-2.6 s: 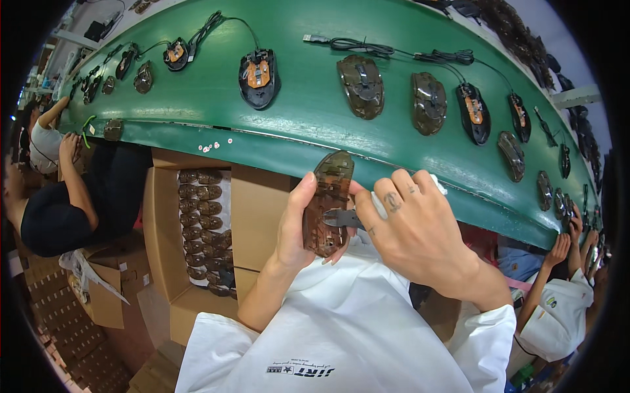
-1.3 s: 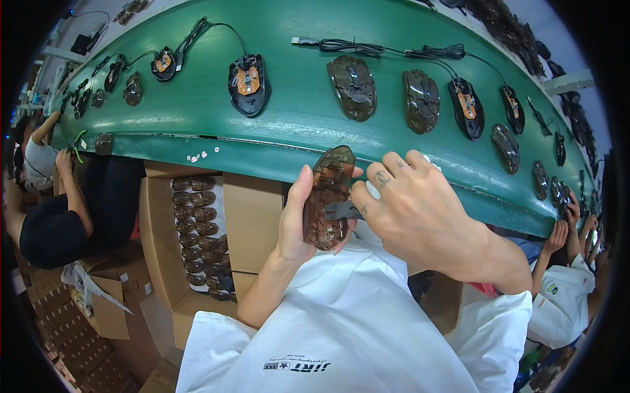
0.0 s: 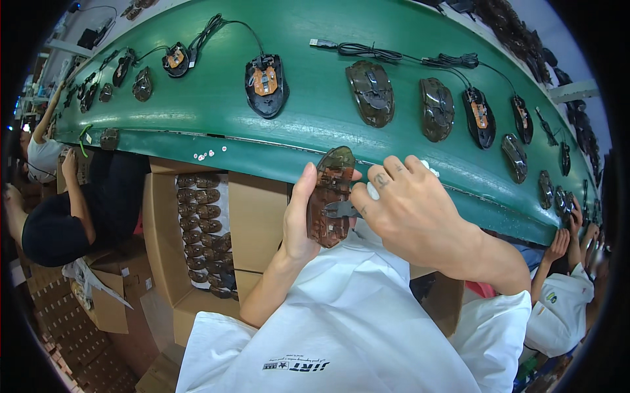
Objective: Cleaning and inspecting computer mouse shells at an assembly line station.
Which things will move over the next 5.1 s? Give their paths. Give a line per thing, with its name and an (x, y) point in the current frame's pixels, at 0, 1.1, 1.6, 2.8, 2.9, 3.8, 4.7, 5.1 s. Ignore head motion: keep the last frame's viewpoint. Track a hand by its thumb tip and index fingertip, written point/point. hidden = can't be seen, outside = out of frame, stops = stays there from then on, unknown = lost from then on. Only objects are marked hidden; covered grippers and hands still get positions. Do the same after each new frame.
translucent brown mouse shell: (331, 196) (317, 196) (306, 192) (305, 201) (309, 203) (297, 190) (287, 186) (276, 185)
dark-handled cutting pliers: (348, 209) (333, 209) (324, 204) (317, 211) (319, 213) (317, 206) (307, 202) (336, 157)
crumpled white cloth: (429, 169) (419, 166) (350, 189) (401, 161) (403, 161) (409, 171) (396, 178) (355, 153)
left hand: (300, 162)/(348, 162) (284, 160)/(330, 160) (282, 161)/(330, 165) (283, 167)/(325, 178) (292, 169)/(329, 186) (266, 157)/(324, 156) (259, 155)/(315, 164) (250, 155)/(311, 166)
right hand: (377, 196)/(374, 189) (362, 197)/(362, 187) (355, 198)/(352, 187) (351, 201)/(349, 188) (353, 201)/(352, 191) (348, 200)/(345, 187) (337, 189)/(331, 179) (346, 167)/(340, 146)

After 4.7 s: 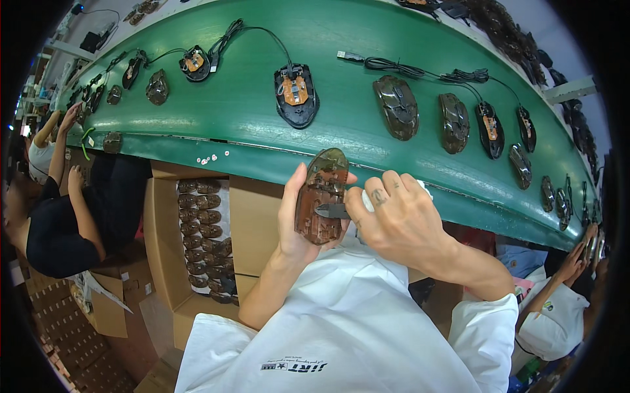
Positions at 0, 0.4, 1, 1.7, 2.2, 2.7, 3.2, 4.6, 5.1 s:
translucent brown mouse shell: (323, 196) (314, 195) (305, 197) (311, 203) (298, 191) (298, 192) (298, 193) (290, 194) (284, 187)
dark-handled cutting pliers: (342, 211) (370, 169) (325, 214) (323, 210) (346, 189) (318, 204) (315, 208) (302, 206) (331, 189)
crumpled white cloth: (423, 190) (388, 167) (353, 198) (407, 175) (364, 192) (345, 191) (343, 197) (326, 194) (349, 188)
left hand: (295, 165)/(349, 175) (287, 165)/(347, 177) (270, 169)/(319, 162) (292, 168)/(332, 178) (277, 158)/(325, 169) (266, 156)/(315, 158) (266, 160)/(316, 165) (258, 162)/(300, 163) (254, 158)/(308, 163)
right hand: (369, 199)/(365, 190) (378, 178)/(376, 159) (352, 208)/(342, 193) (354, 200)/(347, 185) (352, 198)/(348, 182) (344, 202)/(329, 182) (338, 205)/(332, 193) (326, 200)/(318, 190) (330, 204)/(324, 180)

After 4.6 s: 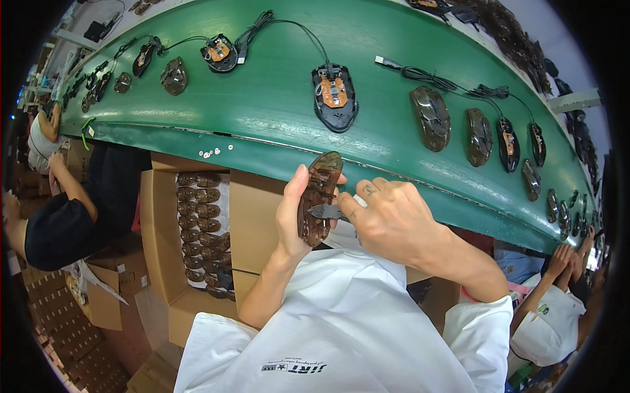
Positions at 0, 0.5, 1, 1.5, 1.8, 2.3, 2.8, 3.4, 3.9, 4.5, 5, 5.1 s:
translucent brown mouse shell: (319, 198) (314, 190) (319, 191) (254, 186) (159, 185) (107, 156) (114, 133) (104, 133) stops
translucent brown mouse shell: (208, 210) (208, 210) (208, 210) (208, 210) (208, 210) (208, 210) (208, 210) (208, 210) (210, 210) (174, 195) (285, 156) (285, 154)
dark-handled cutting pliers: (335, 212) (369, 197) (404, 158) (414, 171) (409, 191) (327, 197) (427, 166) (424, 175) (424, 167) (412, 169) (398, 169) (399, 169)
crumpled white cloth: (360, 201) (386, 197) (407, 184) (422, 175) (399, 197) (312, 237) (395, 181) (391, 183) (389, 181) (383, 180) (375, 175) (375, 175)
left hand: (292, 165)/(334, 169) (288, 162)/(344, 169) (294, 162)/(350, 171) (220, 174)/(270, 165) (156, 174)/(189, 161) (108, 125)/(117, 149) (106, 117)/(107, 141) (150, 192)/(157, 198) (183, 204)/(185, 203) (185, 207)/(178, 205) (288, 184)/(278, 181) (285, 179)/(274, 176)
right hand: (359, 207)/(353, 197) (367, 212)/(361, 188) (426, 170)/(425, 147) (420, 187)/(424, 162) (381, 211)/(378, 191) (308, 219)/(302, 201) (397, 163)/(401, 151) (396, 164)/(402, 155) (393, 162)/(399, 154) (379, 168)/(386, 157) (366, 168)/(372, 155) (365, 167)/(373, 153)

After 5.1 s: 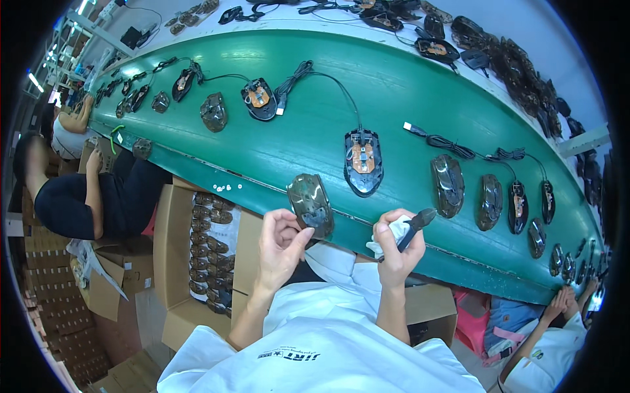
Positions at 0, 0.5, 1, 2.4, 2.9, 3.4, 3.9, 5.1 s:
translucent brown mouse shell: (311, 205) (310, 199) (310, 199) (307, 183) (275, 230) (278, 241) (269, 238) (263, 243)
dark-handled cutting pliers: (411, 232) (408, 231) (409, 221) (401, 226) (316, 240) (296, 237) (282, 242) (300, 247)
crumpled white cloth: (389, 236) (386, 235) (385, 228) (377, 229) (328, 239) (324, 231) (363, 263) (312, 248)
left hand: (308, 230)/(299, 225) (293, 232)/(288, 221) (363, 273)/(370, 257) (318, 191)/(292, 169) (255, 207)/(302, 202) (252, 221)/(298, 214) (238, 231)/(283, 213) (239, 218)/(282, 226)
right hand: (381, 228)/(389, 216) (376, 228)/(382, 220) (371, 220)/(379, 208) (365, 223)/(374, 210) (326, 244)/(324, 225) (317, 240)/(316, 222) (307, 234)/(309, 225) (304, 241)/(312, 231)

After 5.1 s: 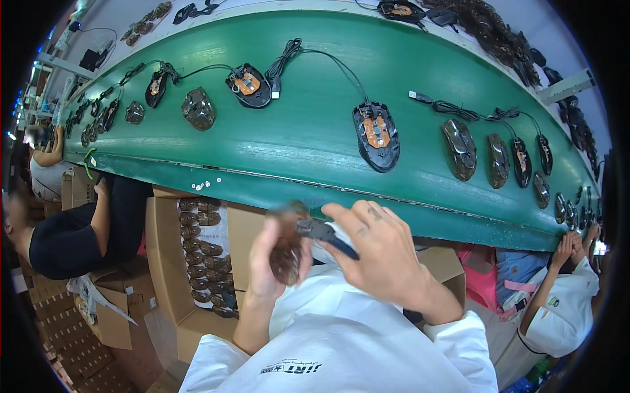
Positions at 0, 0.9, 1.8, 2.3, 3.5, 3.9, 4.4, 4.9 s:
translucent brown mouse shell: (288, 243) (296, 223) (303, 231) (311, 238) (293, 220) (284, 218) (284, 221) (278, 216)
dark-handled cutting pliers: (328, 238) (327, 237) (317, 239) (318, 243) (310, 233) (310, 233) (300, 231) (306, 230)
crumpled white cloth: (342, 237) (353, 223) (340, 220) (398, 190) (334, 219) (352, 208) (377, 192) (321, 228)
left hand: (252, 220)/(302, 219) (266, 203)/(325, 201) (278, 204)/(326, 214) (290, 206)/(333, 226) (261, 199)/(317, 200) (257, 198)/(309, 205) (254, 197)/(305, 204) (253, 192)/(303, 200)
right hand: (330, 231)/(337, 219) (354, 233)/(341, 213) (347, 227)/(343, 216) (354, 231)/(354, 229) (339, 225)/(335, 217) (329, 242)/(326, 232) (328, 219)/(319, 207) (319, 245)/(320, 234)

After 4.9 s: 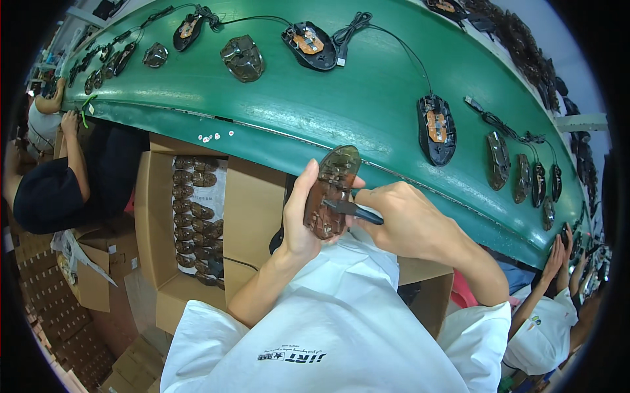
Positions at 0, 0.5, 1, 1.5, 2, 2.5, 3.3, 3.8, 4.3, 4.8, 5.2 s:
translucent brown mouse shell: (332, 192) (332, 197) (334, 199) (328, 198) (321, 195) (328, 197) (311, 190) (310, 191) (301, 183) (270, 173) (174, 116)
dark-handled cutting pliers: (353, 210) (347, 210) (346, 212) (340, 211) (334, 208) (332, 209) (327, 205) (323, 206) (324, 203) (386, 141) (363, 143)
crumpled white cloth: (370, 210) (376, 195) (434, 182) (369, 200) (425, 180) (427, 185) (357, 191) (354, 196) (360, 197) hidden hidden
left hand: (308, 161)/(360, 178) (305, 165)/(358, 180) (308, 165)/(354, 182) (305, 166)/(349, 182) (292, 161)/(341, 179) (306, 163)/(346, 192) (279, 161)/(331, 164) (277, 162)/(330, 165) (272, 157)/(332, 169) (241, 146)/(291, 150) (131, 131)/(165, 120)
right hand: (366, 228)/(367, 217) (380, 206)/(372, 188) (379, 205)/(374, 191) (371, 206)/(370, 196) (363, 201)/(364, 188) (365, 201)/(369, 194) (355, 199)/(350, 181) (356, 210)/(350, 196) (356, 194)/(342, 178) (411, 157)/(405, 129) (373, 153)/(372, 130)

